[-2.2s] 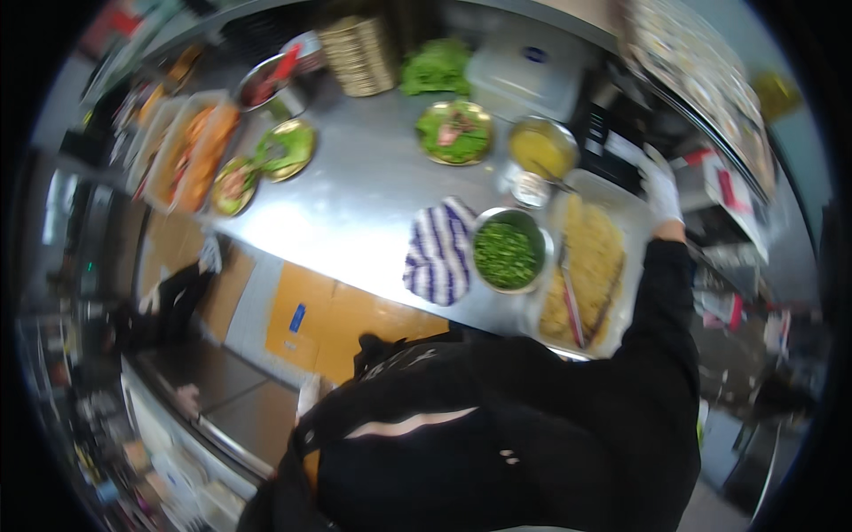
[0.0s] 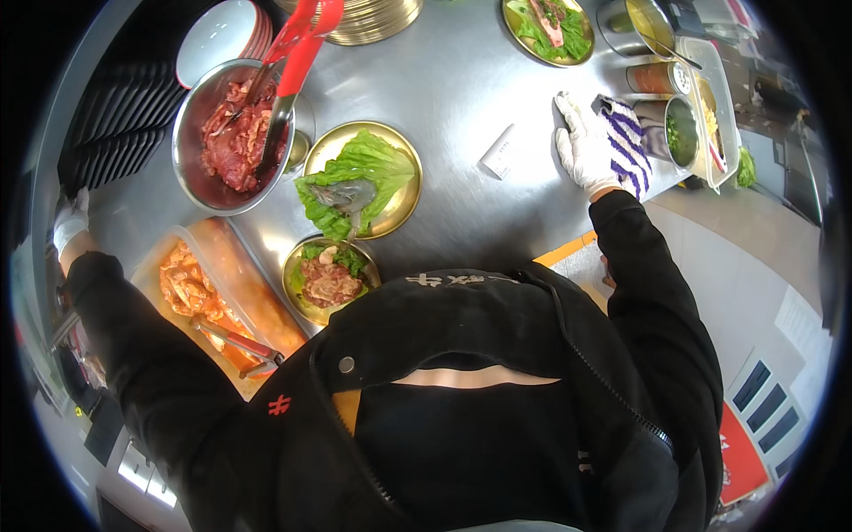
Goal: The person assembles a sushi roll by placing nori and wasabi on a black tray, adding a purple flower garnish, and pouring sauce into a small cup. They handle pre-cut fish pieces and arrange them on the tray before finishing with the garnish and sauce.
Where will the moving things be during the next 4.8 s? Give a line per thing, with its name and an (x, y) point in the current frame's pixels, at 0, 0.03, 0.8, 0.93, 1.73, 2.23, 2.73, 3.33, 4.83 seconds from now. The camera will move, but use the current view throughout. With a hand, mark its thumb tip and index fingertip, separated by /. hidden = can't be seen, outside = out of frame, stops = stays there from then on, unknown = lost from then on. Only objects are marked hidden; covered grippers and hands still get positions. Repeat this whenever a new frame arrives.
black rectangular tray: hidden hidden (66, 195) (72, 207) (379, 479) (576, 445) (610, 427) (589, 436) (589, 436)
left hand: (83, 190)/(68, 196) (82, 190)/(67, 195) (71, 216)/(64, 226) (66, 239)/(67, 239) (429, 475)/(421, 475) (599, 432)/(584, 431) (626, 407)/(622, 412) (594, 415)/(598, 426) (566, 419)/(569, 431)
right hand: (563, 130)/(559, 98) (563, 130)/(558, 98) (567, 126)/(570, 101) (563, 116)/(563, 100) (515, 284)/(455, 271) (686, 496)/(691, 494) (685, 501)/(686, 509) (563, 506)/(567, 500) (544, 162)/(525, 148)

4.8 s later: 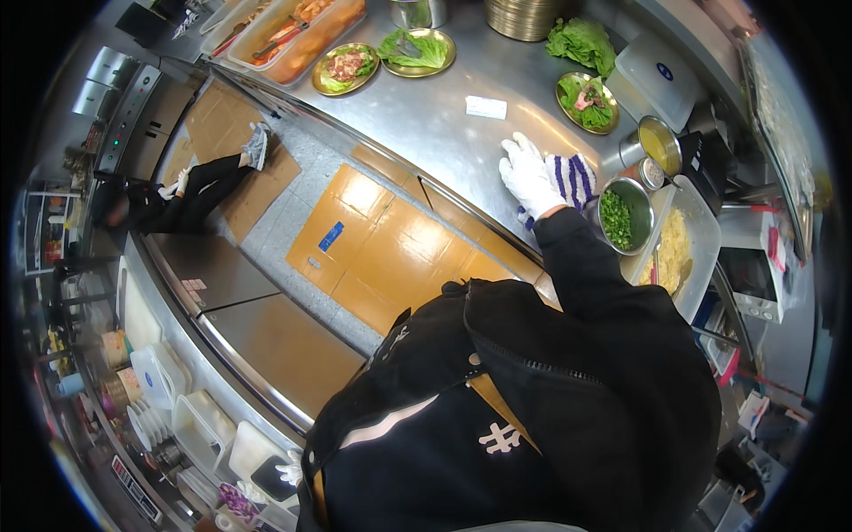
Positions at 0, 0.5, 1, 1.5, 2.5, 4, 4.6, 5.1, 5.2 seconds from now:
left hand: (282, 451)/(271, 464) (293, 451)/(278, 467) (292, 449)/(276, 467) (293, 448)/(277, 466) (246, 527)/(240, 516) unknown
right hand: (504, 160)/(503, 144) (482, 139)/(491, 124) (478, 137)/(488, 119) (454, 147)/(471, 134) (296, 359)/(288, 347) (215, 435)/(216, 430) (225, 445)/(223, 442) (204, 444)/(205, 443) (206, 443)/(206, 444)

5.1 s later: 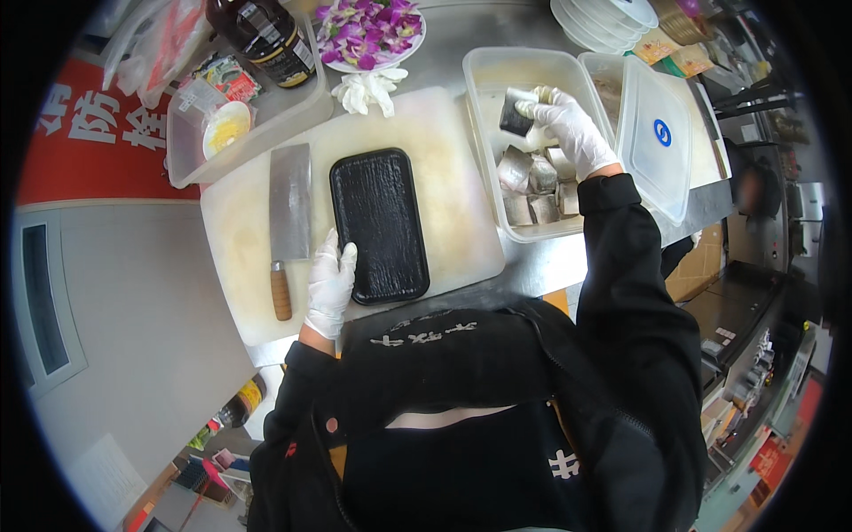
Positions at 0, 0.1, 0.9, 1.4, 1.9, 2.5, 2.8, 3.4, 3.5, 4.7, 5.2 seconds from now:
silver fish piece: (518, 113) (513, 116) (520, 103) (429, 153) (353, 211) stops
silver fish piece: (514, 170) (514, 170) (514, 170) (514, 170) (514, 170) (514, 170) (512, 169) (478, 153) (410, 187) (385, 203) (392, 203)
left hand: (353, 246)/(339, 227) (353, 245)/(339, 225) (356, 247)/(347, 225) (359, 248)/(341, 226) (363, 248)/(337, 219) (356, 234)/(332, 198) stops
right hand: (523, 105)/(520, 98) (521, 112)/(517, 103) (530, 100)/(526, 94) (437, 146)/(431, 133) (356, 203)/(366, 179) (544, 151)/(543, 143) (517, 166)/(516, 148) (498, 149)/(492, 129) (439, 186)/(431, 158) (390, 195)/(383, 184) (537, 158)/(529, 146)

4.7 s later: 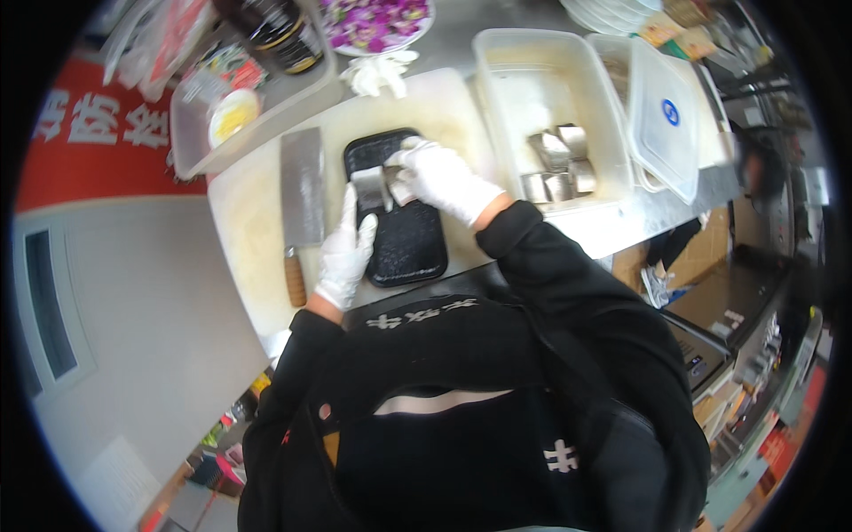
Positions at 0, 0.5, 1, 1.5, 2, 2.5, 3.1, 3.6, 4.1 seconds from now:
long silver fish piece: (550, 149) (546, 147) (557, 144) (403, 245) (412, 238) (401, 232) (421, 227) (588, 119) (589, 150)
left hand: (372, 219)/(346, 184) (367, 222)/(344, 187) (372, 219)/(346, 185) (371, 218)/(348, 184) (376, 223)/(352, 184) (377, 221)/(349, 183) (372, 229)/(345, 199) stops
right hand: (404, 176)/(397, 165) (549, 137)/(540, 126) (555, 142)/(554, 127) (412, 246)/(410, 231) (424, 233)/(438, 218) (404, 230)/(418, 209) (420, 226)/(422, 209) (591, 116)/(582, 90) (579, 134)/(578, 118)

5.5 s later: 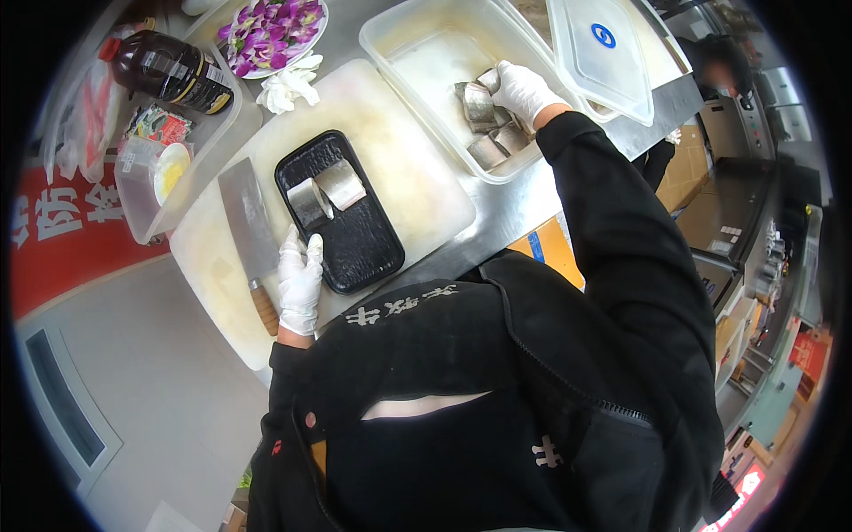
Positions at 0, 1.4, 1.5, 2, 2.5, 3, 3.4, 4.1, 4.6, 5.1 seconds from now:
long silver fish piece: (491, 81) (473, 103) (476, 107) (411, 153) (356, 227) (368, 222) (359, 217) (353, 224) stops
left hand: (318, 237)/(301, 220) (321, 236)/(299, 222) (321, 236)/(295, 223) (325, 223)/(298, 199) (322, 228)/(303, 208) (364, 242)/(344, 213) (348, 234)/(329, 211) (315, 219)/(299, 195) (321, 206)/(306, 178) (350, 236)/(338, 218)
right hand: (493, 93)/(497, 78) (471, 104)/(460, 88) (475, 103)/(474, 89) (423, 154)/(417, 128) (366, 219)/(369, 192) (384, 215)/(386, 193) (381, 208)/(383, 178) (369, 211)/(354, 182) (343, 186)/(327, 161) (375, 218)/(339, 204)

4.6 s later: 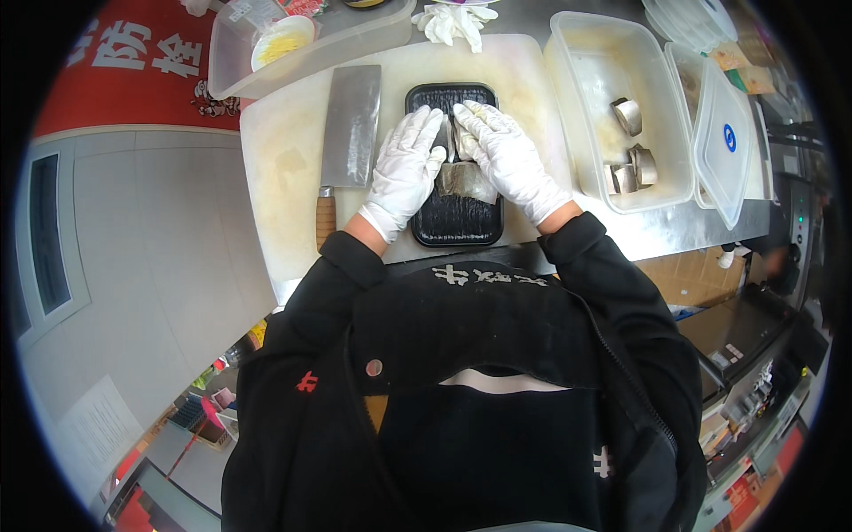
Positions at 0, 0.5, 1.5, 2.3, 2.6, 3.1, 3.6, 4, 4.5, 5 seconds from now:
left hand: (436, 148)/(434, 115) (448, 191)/(445, 168) (297, 201)/(284, 176) (296, 198)/(285, 174) (295, 193)/(285, 172) (231, 223)/(242, 203) (215, 326)/(230, 315) (177, 286)/(190, 269) (171, 198)/(189, 186) (136, 83)/(153, 69)
right hand: (468, 140)/(464, 110) (481, 186)/(459, 155) (540, 179)/(528, 153) (535, 176)/(527, 155) (540, 173)/(532, 142) (526, 199)/(543, 162) (292, 256)/(275, 232) (289, 259)/(272, 238) (293, 250)/(275, 236) (258, 160)/(261, 131)

